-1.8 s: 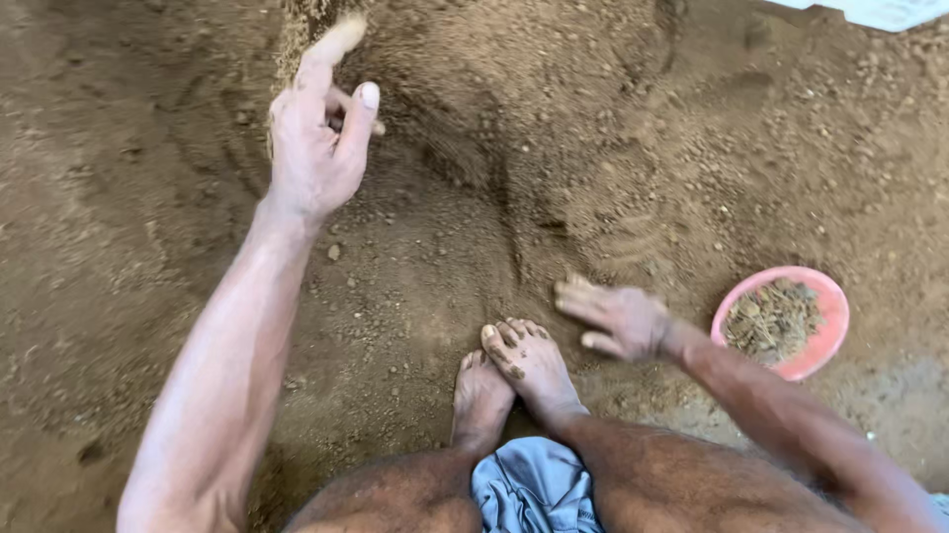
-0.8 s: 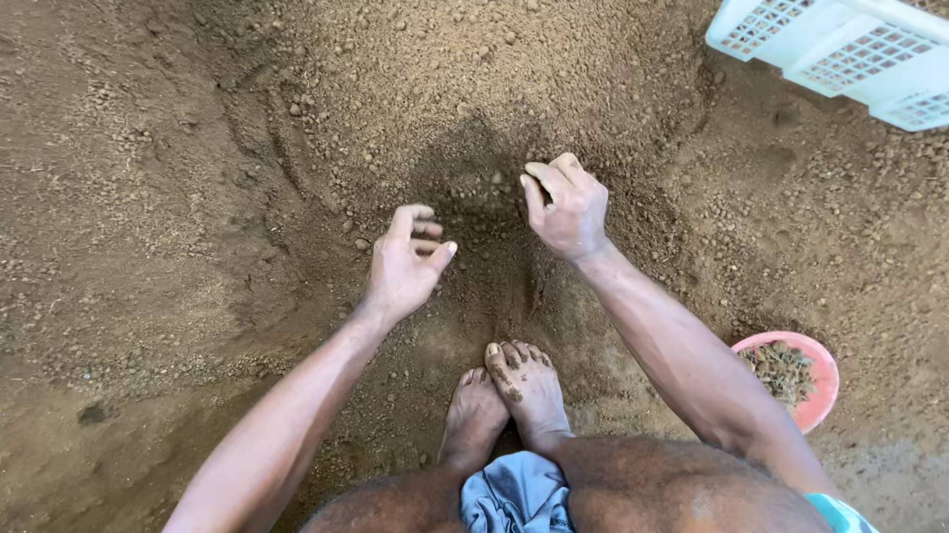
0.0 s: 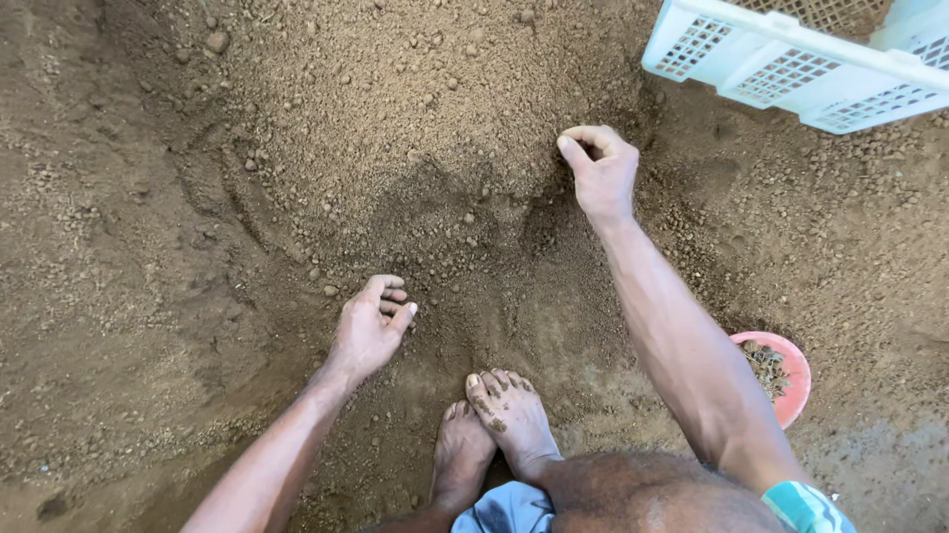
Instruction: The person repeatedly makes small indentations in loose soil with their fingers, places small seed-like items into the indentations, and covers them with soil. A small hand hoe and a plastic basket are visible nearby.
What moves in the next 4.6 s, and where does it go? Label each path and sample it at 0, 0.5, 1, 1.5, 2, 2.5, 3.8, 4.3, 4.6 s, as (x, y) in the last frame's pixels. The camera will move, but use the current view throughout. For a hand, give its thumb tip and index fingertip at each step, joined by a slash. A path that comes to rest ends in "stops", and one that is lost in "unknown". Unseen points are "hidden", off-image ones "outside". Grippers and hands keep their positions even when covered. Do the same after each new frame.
left hand: (410, 307)/(400, 285) (417, 308)/(409, 284) (419, 308)/(412, 283) (415, 305)/(409, 277) (417, 308)/(410, 282) (412, 302)/(403, 277) (362, 279)/(345, 258) (354, 276)/(347, 267) (351, 276)/(347, 279)
right hand: (565, 138)/(568, 133) (583, 136)/(583, 130) (555, 123)/(557, 119) (458, 211)/(453, 209) (450, 199)/(456, 195) (422, 247)/(421, 243) (735, 344)/(738, 334) (440, 272)/(441, 263) (390, 246)/(395, 242)

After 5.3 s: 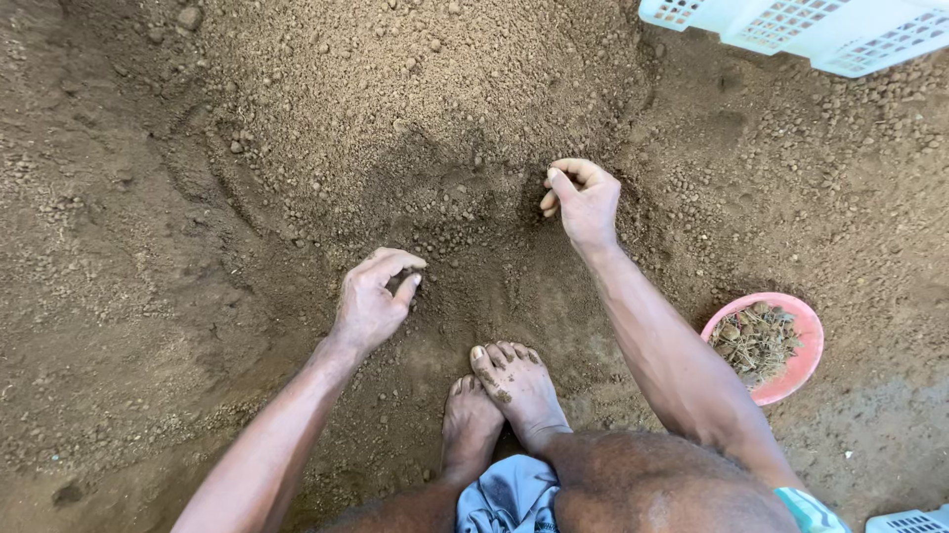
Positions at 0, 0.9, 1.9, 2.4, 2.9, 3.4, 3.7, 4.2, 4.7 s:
left hand: (413, 278)/(423, 265) (415, 308)/(414, 278) (422, 236)/(399, 268) (453, 288)/(456, 265) (492, 313)/(502, 297) (500, 347)/(515, 329) (533, 394)/(557, 351) (500, 240)/(499, 187) (454, 321)/(454, 287)
right hand: (551, 171)/(547, 169) (585, 131)/(584, 129) (513, 389)/(483, 353) (616, 230)/(610, 234) (634, 246)/(635, 245) (775, 345)/(797, 339) (638, 314)/(685, 284) (557, 164)/(586, 99) (734, 88)/(682, 87)

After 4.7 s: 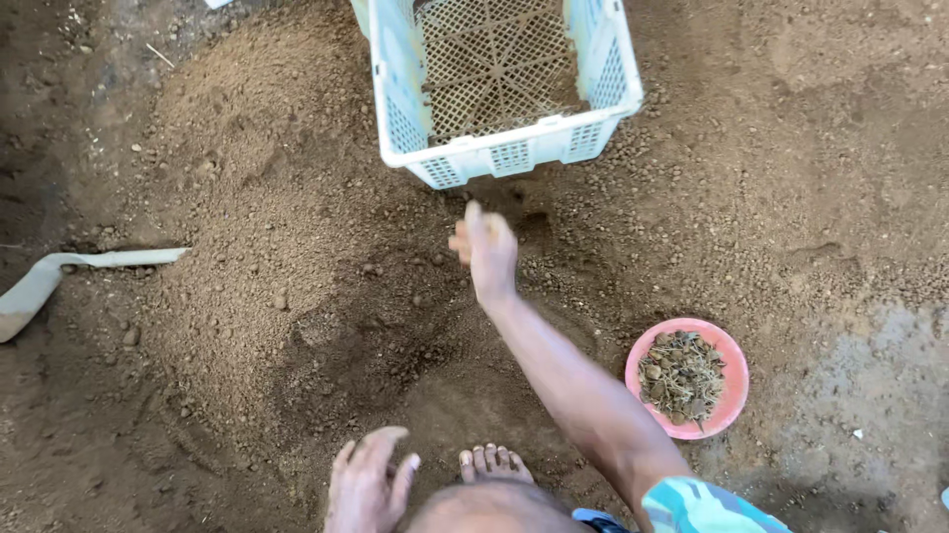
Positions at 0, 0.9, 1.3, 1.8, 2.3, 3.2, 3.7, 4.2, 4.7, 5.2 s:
white perforated plastic basket: (501, 74) (638, 59) (541, 52) (426, 23) (350, 83) stops
pale yellow plastic scoop: (360, 15) (360, 15) (360, 15) (360, 15) (358, 34) (439, 229) (451, 226) (451, 219) (451, 216) (462, 218)
small hand hoe: (67, 265) (67, 265) (67, 265) (67, 265) (67, 265) (80, 213) (148, 219) stops
left hand: (411, 455)/(400, 426) (473, 387)/(471, 349) (391, 328)/(396, 288) (288, 302)/(289, 268) (239, 290)/(242, 280) (124, 201)/(133, 207) (178, 322)/(177, 311) (200, 368)/(209, 362) (270, 392)/(263, 386) (214, 383)/(208, 382)
right hand: (477, 211)/(467, 224) (774, 55)/(775, 67) (668, 66)/(691, 47) (424, 107)/(426, 89) (382, 53)/(387, 53) (474, 234)/(480, 228) (480, 239)/(485, 237) (480, 239)/(486, 237) (480, 241)/(483, 242) (488, 243)/(494, 246)

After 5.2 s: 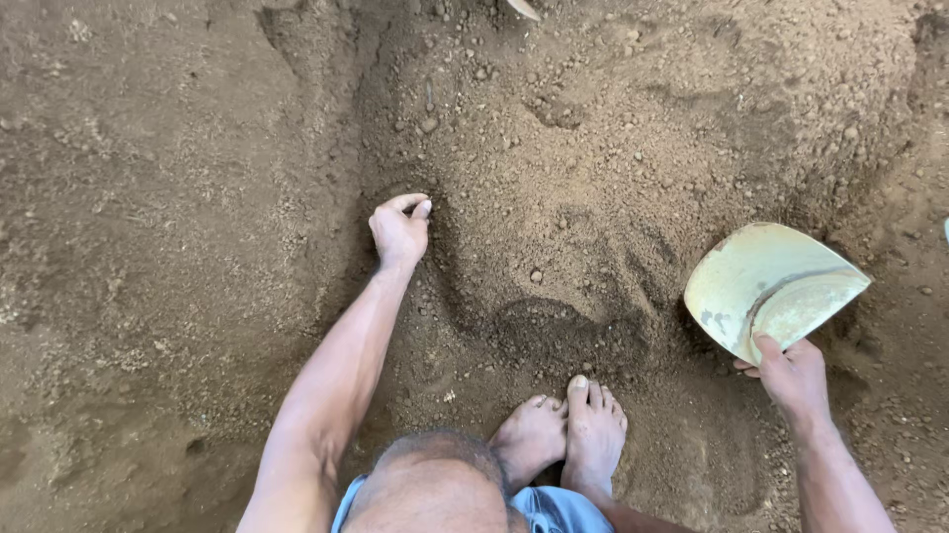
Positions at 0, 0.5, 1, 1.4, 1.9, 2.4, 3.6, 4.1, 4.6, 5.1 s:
pale yellow plastic scoop: (771, 292) (761, 298) (695, 316) (725, 329) (723, 345) (763, 457) (699, 224) outside outside (700, 390)
left hand: (425, 200)/(420, 193) (432, 207)/(429, 204) (703, 229)/(706, 227) outside outside/(819, 528) (527, 113)/(521, 114) (653, 126)/(620, 104) outside (892, 123)/(864, 119) (582, 116)/(584, 107)
right hand: (759, 331)/(750, 329) (752, 338)/(742, 337) (694, 368)/(693, 357) (710, 402)/(727, 382) (721, 402)/(750, 382) (802, 479)/(820, 471) (730, 226)/(723, 205) outside outside (746, 399)/(755, 392)

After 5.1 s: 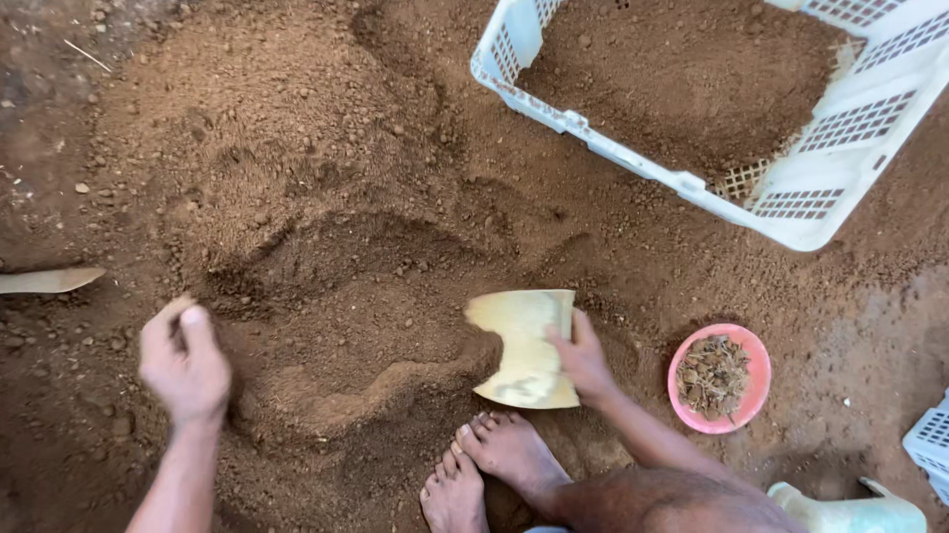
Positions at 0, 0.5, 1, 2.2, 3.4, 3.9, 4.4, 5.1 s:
pale yellow plastic scoop: (526, 348) (552, 349) (416, 337) (405, 351) stops
left hand: (193, 310)/(191, 299) (182, 306)/(192, 293) (202, 342)/(209, 315) (185, 358)/(184, 337) (186, 365)/(202, 353) (183, 369)/(199, 356) (175, 377)/(187, 356) (168, 380)/(194, 356)
right hand: (550, 329)/(556, 310) (568, 329)/(576, 304) (407, 315)/(420, 293) (383, 312)/(387, 312) (313, 361)/(321, 358) (299, 355)/(302, 352) (278, 363)/(279, 360) (288, 387)/(290, 384)

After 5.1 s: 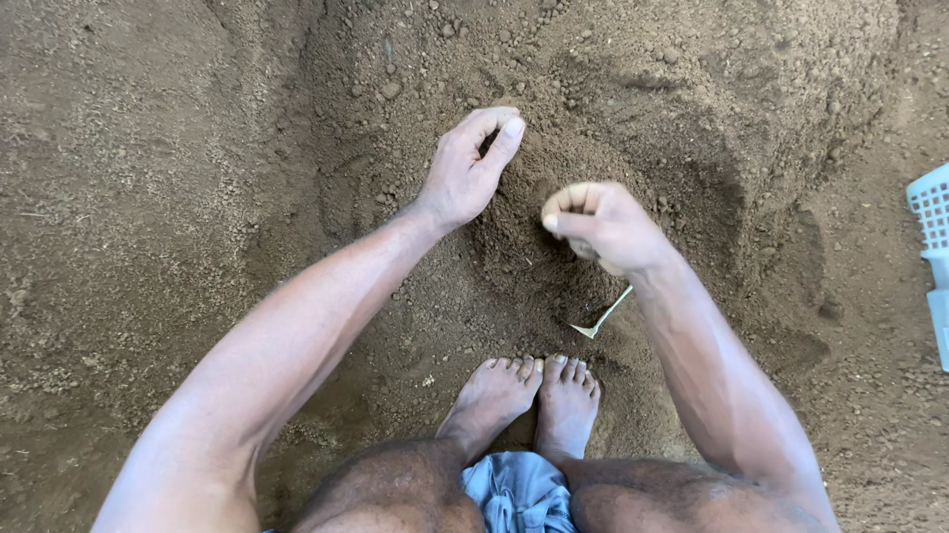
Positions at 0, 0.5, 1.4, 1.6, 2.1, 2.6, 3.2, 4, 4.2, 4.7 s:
left hand: (517, 125)/(524, 126) (529, 133)/(528, 129) (579, 147)/(581, 136) (672, 176)/(675, 171) (746, 357)/(745, 347) (648, 305)/(645, 286) (536, 127)/(541, 128) (552, 131)/(555, 129) (566, 133)/(573, 132) (756, 246)/(755, 248)
right hand: (543, 223)/(545, 223) (537, 265)/(541, 250) (675, 307)/(677, 303) (784, 435)/(788, 432) outside (694, 251)/(696, 245) (582, 128)/(581, 137) (703, 84)/(710, 83) (684, 95)/(693, 98) (790, 472)/(789, 471)

